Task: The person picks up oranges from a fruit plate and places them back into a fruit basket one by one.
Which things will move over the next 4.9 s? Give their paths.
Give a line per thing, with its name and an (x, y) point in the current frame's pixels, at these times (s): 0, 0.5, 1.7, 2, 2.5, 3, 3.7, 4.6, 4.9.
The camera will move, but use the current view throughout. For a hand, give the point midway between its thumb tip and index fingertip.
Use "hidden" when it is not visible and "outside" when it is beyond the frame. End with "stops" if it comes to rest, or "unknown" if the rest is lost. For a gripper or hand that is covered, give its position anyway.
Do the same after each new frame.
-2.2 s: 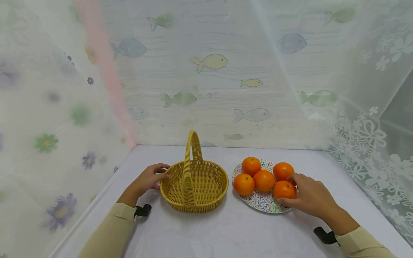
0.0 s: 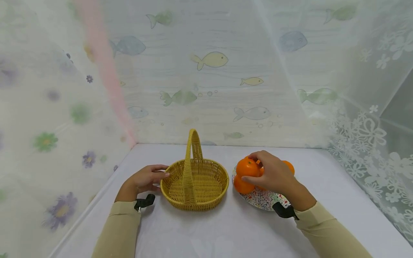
orange: (248, 170) (234, 168) (207, 172) (204, 175) (202, 180) stops
right hand: (244, 169) (229, 167) (203, 173) (200, 176) (198, 179) (199, 180) (210, 171) (250, 165) (261, 160)

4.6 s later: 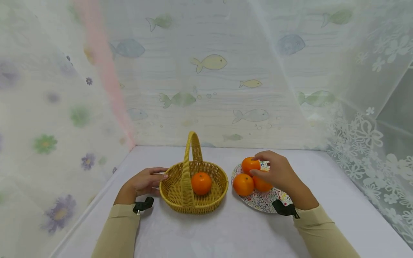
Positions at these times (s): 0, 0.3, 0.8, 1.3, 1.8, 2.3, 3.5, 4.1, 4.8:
orange: (281, 171) (281, 171) (281, 171) (283, 172) (283, 172) (283, 170) (278, 160) (267, 157) (256, 157)
right hand: (249, 166) (260, 161) (274, 161) (277, 166) (278, 168) (278, 167) (274, 158) (263, 154) (252, 155)

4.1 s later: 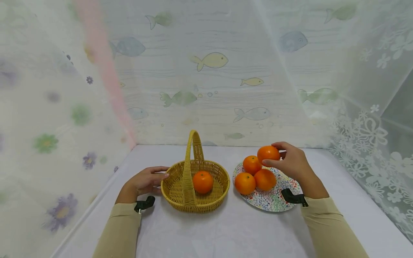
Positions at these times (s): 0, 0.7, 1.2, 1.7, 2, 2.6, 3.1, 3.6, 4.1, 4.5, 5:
orange: (268, 156) (257, 156) (247, 156) (235, 158) (230, 159) (222, 166) (218, 171) (215, 174) (211, 176) (208, 178) (204, 182)
right hand: (265, 153) (254, 154) (243, 154) (231, 156) (226, 159) (217, 166) (214, 172) (211, 173) (208, 175) (204, 178) (201, 181)

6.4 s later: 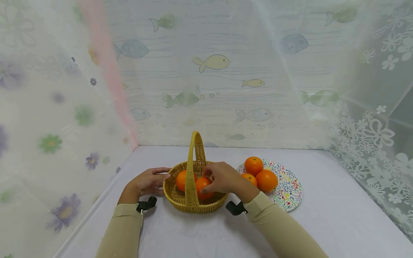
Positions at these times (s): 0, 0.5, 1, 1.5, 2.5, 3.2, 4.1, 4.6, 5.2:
right hand: (200, 184) (208, 179) (221, 176) (239, 171) (258, 175) (258, 177) (259, 179) (260, 177) (261, 173)

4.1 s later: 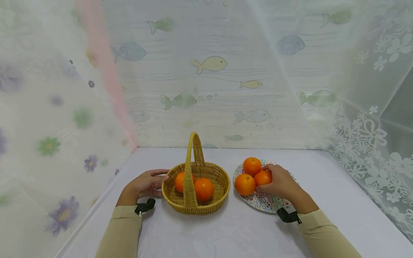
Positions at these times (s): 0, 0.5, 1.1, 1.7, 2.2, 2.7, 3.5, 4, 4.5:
orange: (263, 180) (264, 178) (265, 175) (262, 169) (252, 163) (242, 159) (228, 165) (222, 168) (220, 173)
right hand: (257, 179) (258, 177) (260, 173) (257, 168) (245, 162) (236, 158) (223, 164) (219, 168) (215, 171)

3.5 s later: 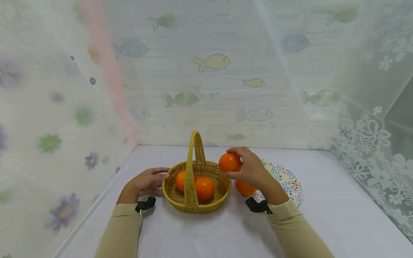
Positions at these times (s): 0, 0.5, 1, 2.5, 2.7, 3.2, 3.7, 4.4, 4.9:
orange: (230, 164) (224, 168) (221, 172) (214, 183) (214, 183) (213, 183) (209, 183) stops
right hand: (224, 163) (220, 167) (216, 171) (210, 181) (210, 182) (210, 181) (213, 178) (228, 166) (238, 161)

